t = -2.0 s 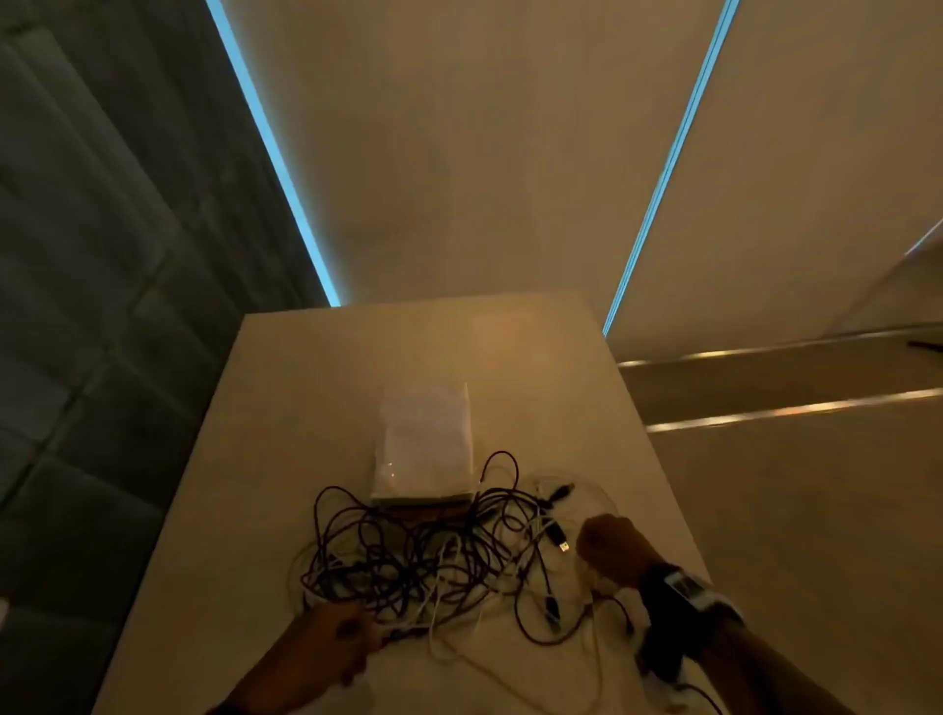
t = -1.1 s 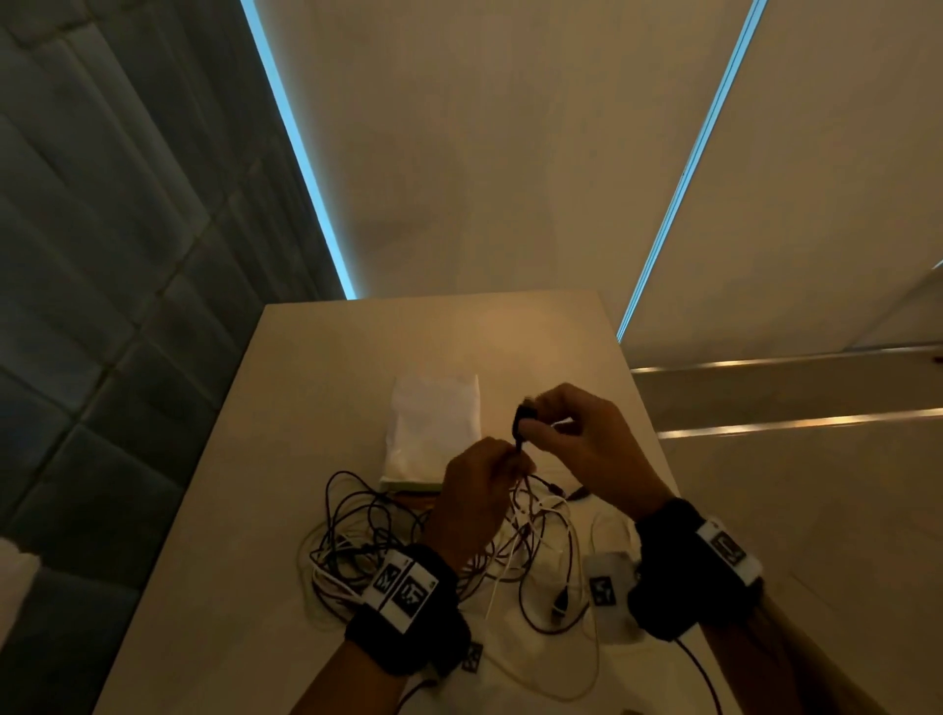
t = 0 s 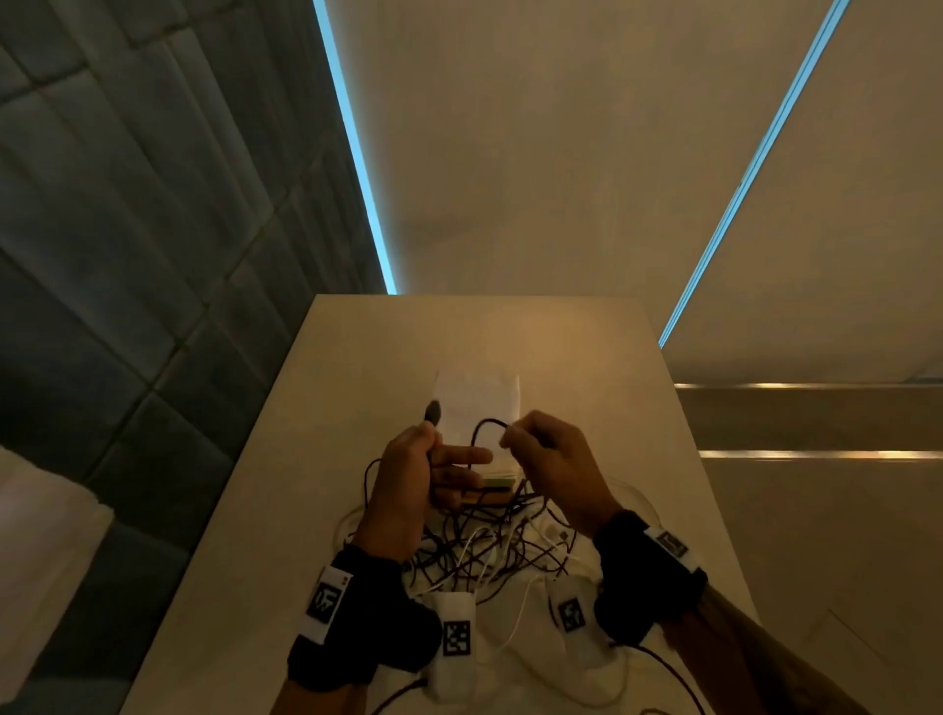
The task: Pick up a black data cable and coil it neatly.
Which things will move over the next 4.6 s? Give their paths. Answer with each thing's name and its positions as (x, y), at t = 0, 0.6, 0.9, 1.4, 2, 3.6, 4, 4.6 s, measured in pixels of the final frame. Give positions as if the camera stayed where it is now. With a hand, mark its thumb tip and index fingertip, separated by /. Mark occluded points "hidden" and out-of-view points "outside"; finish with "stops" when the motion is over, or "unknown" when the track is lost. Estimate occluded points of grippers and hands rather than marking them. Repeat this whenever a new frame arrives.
black data cable with large plug: (477, 427) (430, 443) (408, 446) (422, 427) (385, 445) (389, 410) (398, 443) (517, 392)
left hand: (429, 420)/(447, 444) (430, 396)/(449, 416) (403, 394)/(424, 412) (404, 420)/(424, 436) (378, 398)/(396, 416) (351, 397)/(361, 415) (373, 404)/(389, 429) (515, 416)/(522, 434)
right hand: (511, 432)/(508, 450) (480, 491)/(488, 515) (492, 503)/(488, 518) (467, 429)/(466, 441) (466, 504)/(470, 531) (570, 506)/(571, 538) unknown

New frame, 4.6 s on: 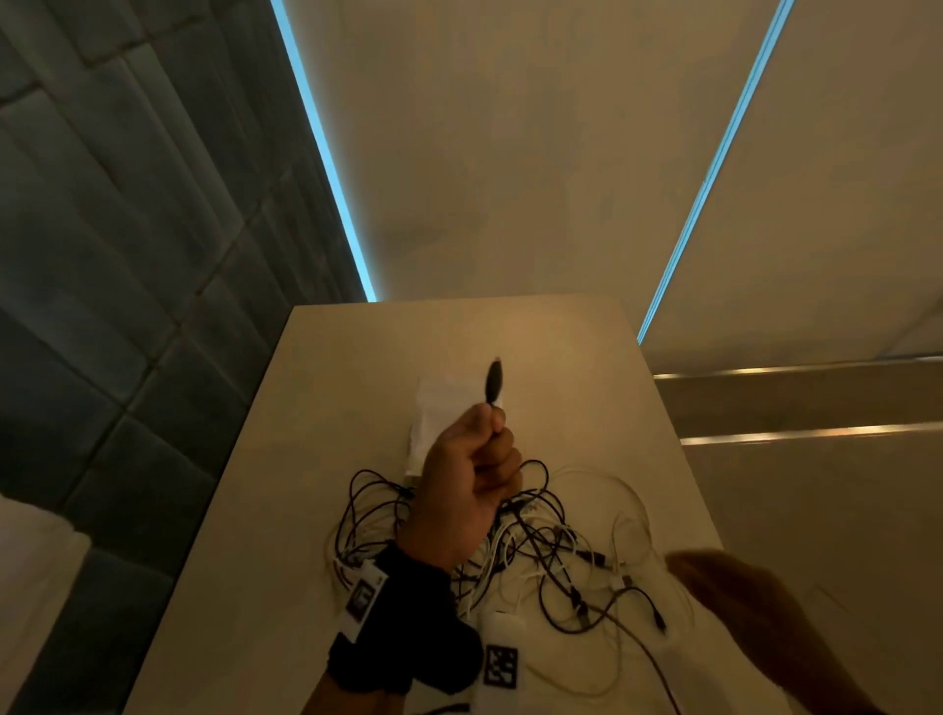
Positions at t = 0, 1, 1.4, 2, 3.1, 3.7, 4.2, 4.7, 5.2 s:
black data cable with large plug: (494, 391) (525, 393) (460, 462) (458, 367) (480, 409) (461, 390) (400, 387) (412, 407) (419, 386)
thin black data cable: (657, 618) (657, 618) (657, 618) (632, 580) (504, 457) (479, 462) (428, 501) (455, 451) (433, 512)
left hand: (493, 414)/(500, 431) (534, 414)/(546, 439) (422, 372)/(431, 386) (461, 397)/(467, 412) (494, 423)/(511, 434) (458, 417)/(482, 450) (395, 408)/(414, 431) (404, 421)/(425, 448) (408, 408)/(428, 440)
right hand: (683, 564)/(648, 544) (558, 516)/(546, 553) unknown

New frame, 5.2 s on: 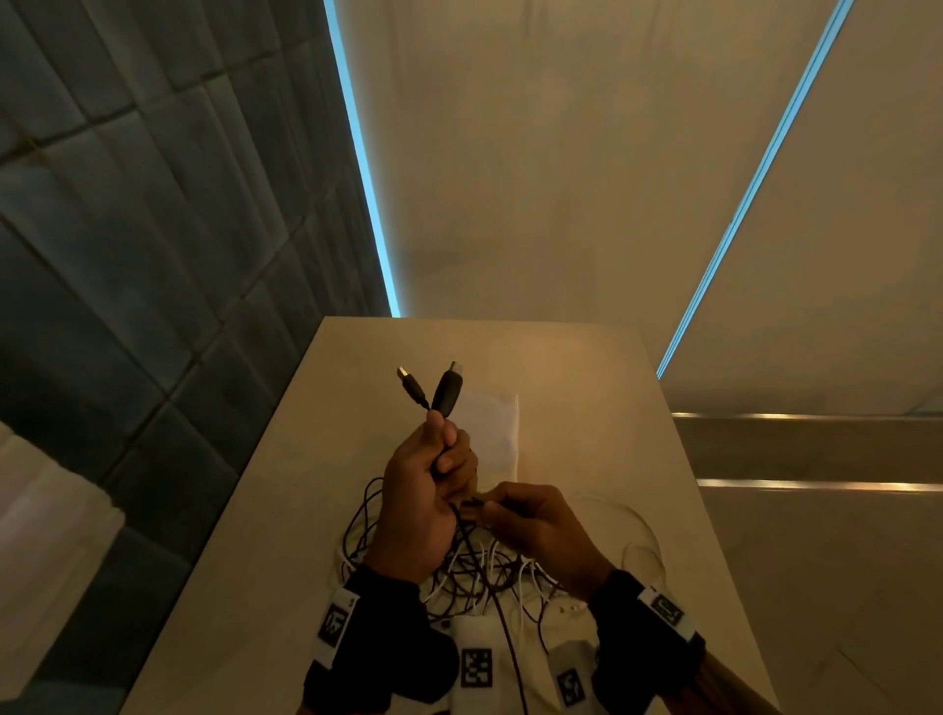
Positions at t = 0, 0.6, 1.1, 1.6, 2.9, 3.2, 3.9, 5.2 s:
black data cable with large plug: (446, 392) (423, 391) (406, 413) (428, 393) (387, 386) (391, 387) (378, 393) (358, 393)
thin black data cable: (457, 503) (453, 507) (434, 443) (457, 497) (414, 433) (418, 436) (404, 425) (387, 444)
left hand: (435, 412)/(452, 443) (414, 418)/(433, 448) (401, 430)/(422, 454) (416, 414)/(433, 442) (380, 407)/(396, 434) (382, 409)/(400, 435) (375, 413)/(395, 433) (356, 410)/(378, 433)
right hand: (483, 504)/(484, 521) (504, 534)/(509, 552) (466, 461)/(465, 476) (470, 506)/(472, 525) (445, 492)/(452, 523) (466, 504)/(468, 534) (461, 426)/(456, 438) (468, 466)/(466, 479)

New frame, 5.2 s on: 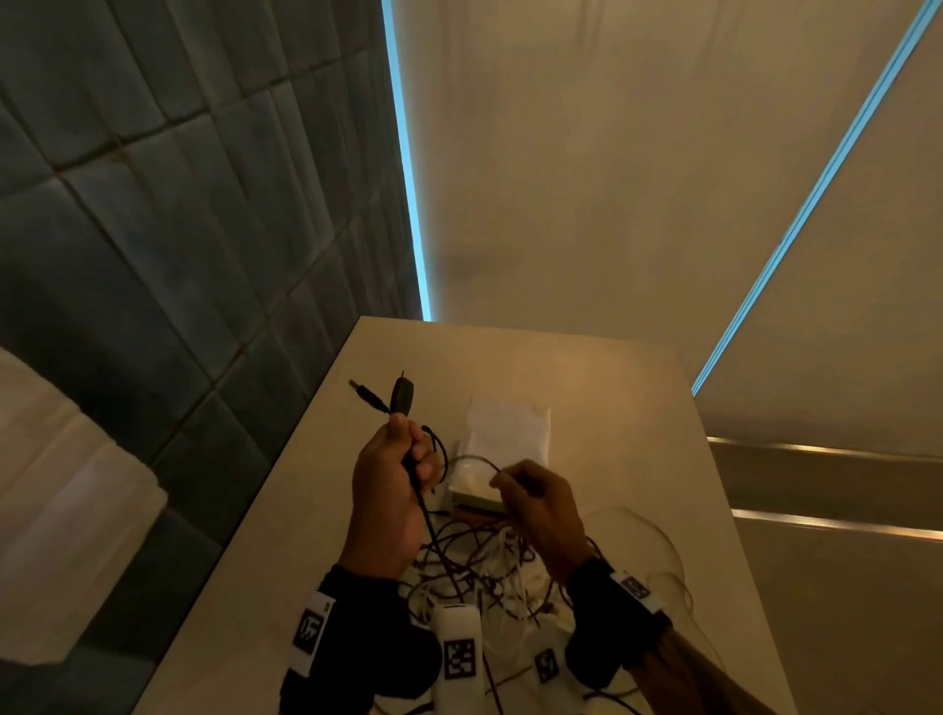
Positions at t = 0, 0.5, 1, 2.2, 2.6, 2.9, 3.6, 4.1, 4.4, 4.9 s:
black data cable with large plug: (401, 397) (425, 388) (409, 372) (416, 377) (387, 365) (405, 394) (407, 379) (402, 387) (425, 402) (416, 388)
thin black data cable: (441, 454) (465, 434) (453, 425) (463, 424) (445, 417) (444, 444) (457, 429) (442, 442) (454, 445) (455, 439)
left hand: (397, 414)/(418, 438) (418, 406)/(436, 432) (401, 394)/(418, 421) (409, 396)/(423, 421) (383, 391)/(397, 419) (404, 412)/(420, 431) (402, 398)/(415, 420) (399, 406)/(419, 432) (422, 417)/(443, 437) (410, 407)/(429, 431)
right hand: (501, 477)/(497, 490) (472, 486)/(471, 507) (502, 519)/(502, 546) (492, 499)/(497, 529) (502, 529)/(505, 548) (520, 445)/(509, 456) (495, 513)/(503, 540) (514, 501)/(510, 516) (475, 447)/(475, 463) (493, 511)/(492, 542)

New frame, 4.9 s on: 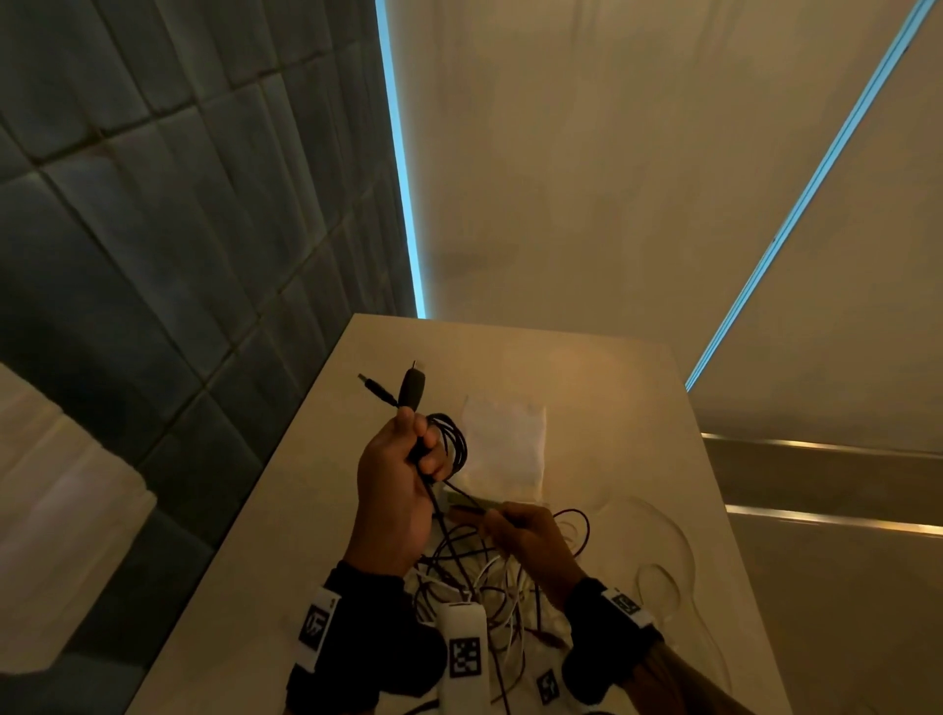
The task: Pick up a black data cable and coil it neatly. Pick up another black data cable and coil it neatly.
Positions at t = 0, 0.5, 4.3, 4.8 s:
black data cable with large plug: (411, 389) (377, 378) (525, 411) (500, 411)
thin black data cable: (451, 441) (419, 427) (540, 498) (559, 508)
left hand: (404, 409)/(424, 433) (375, 398)/(396, 425) (524, 436)/(542, 474) (493, 436)/(499, 469)
right hand: (489, 512)/(488, 544) (507, 526)/(506, 547) (528, 542)/(523, 544) unknown

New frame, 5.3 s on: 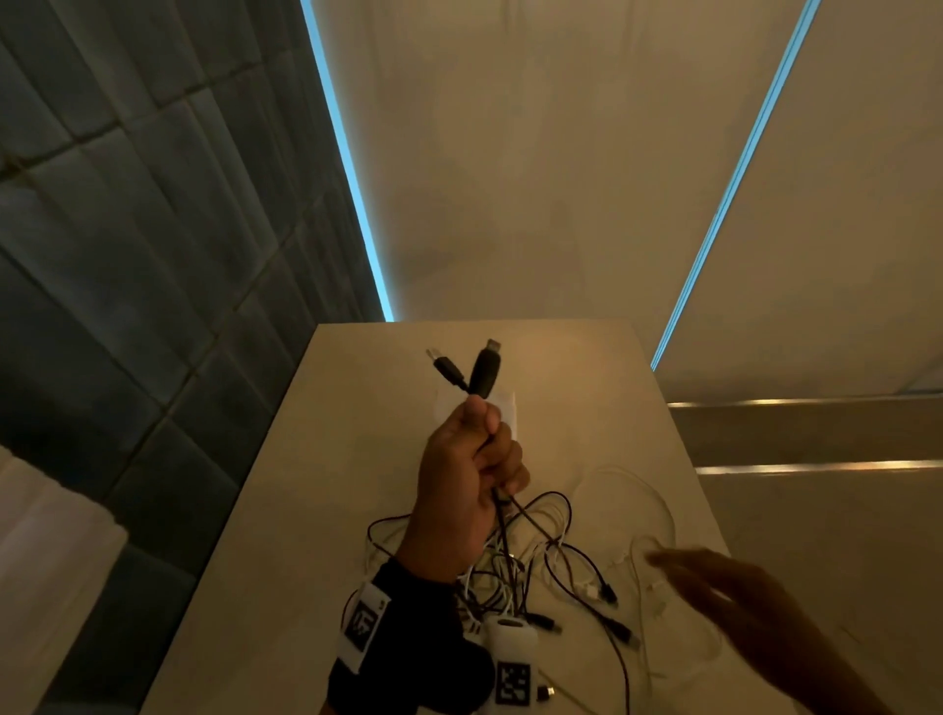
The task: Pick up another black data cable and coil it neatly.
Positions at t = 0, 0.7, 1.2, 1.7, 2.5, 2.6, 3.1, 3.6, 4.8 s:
black data cable with large plug: (485, 373) (457, 373) (359, 352) (435, 366) (470, 395) (481, 406) (475, 394) (382, 373) (372, 370)
thin black data cable: (516, 504) (505, 503) (452, 495) (468, 510) (451, 392) (463, 404) (456, 394) (359, 370) (348, 370)
black data cable: (589, 610) (589, 610) (589, 610) (589, 610) (547, 460) (512, 435) (488, 451) (441, 476) (420, 422)
left hand: (485, 400)/(494, 430) (458, 401)/(471, 432) (362, 376)/(374, 402) (428, 390)/(446, 411) (475, 417)/(498, 431) (492, 425)/(512, 436) (475, 416)/(501, 430) (380, 390)/(407, 412) (365, 394)/(377, 413)
right hand: (643, 570)/(622, 555) (582, 558)/(572, 580) unknown

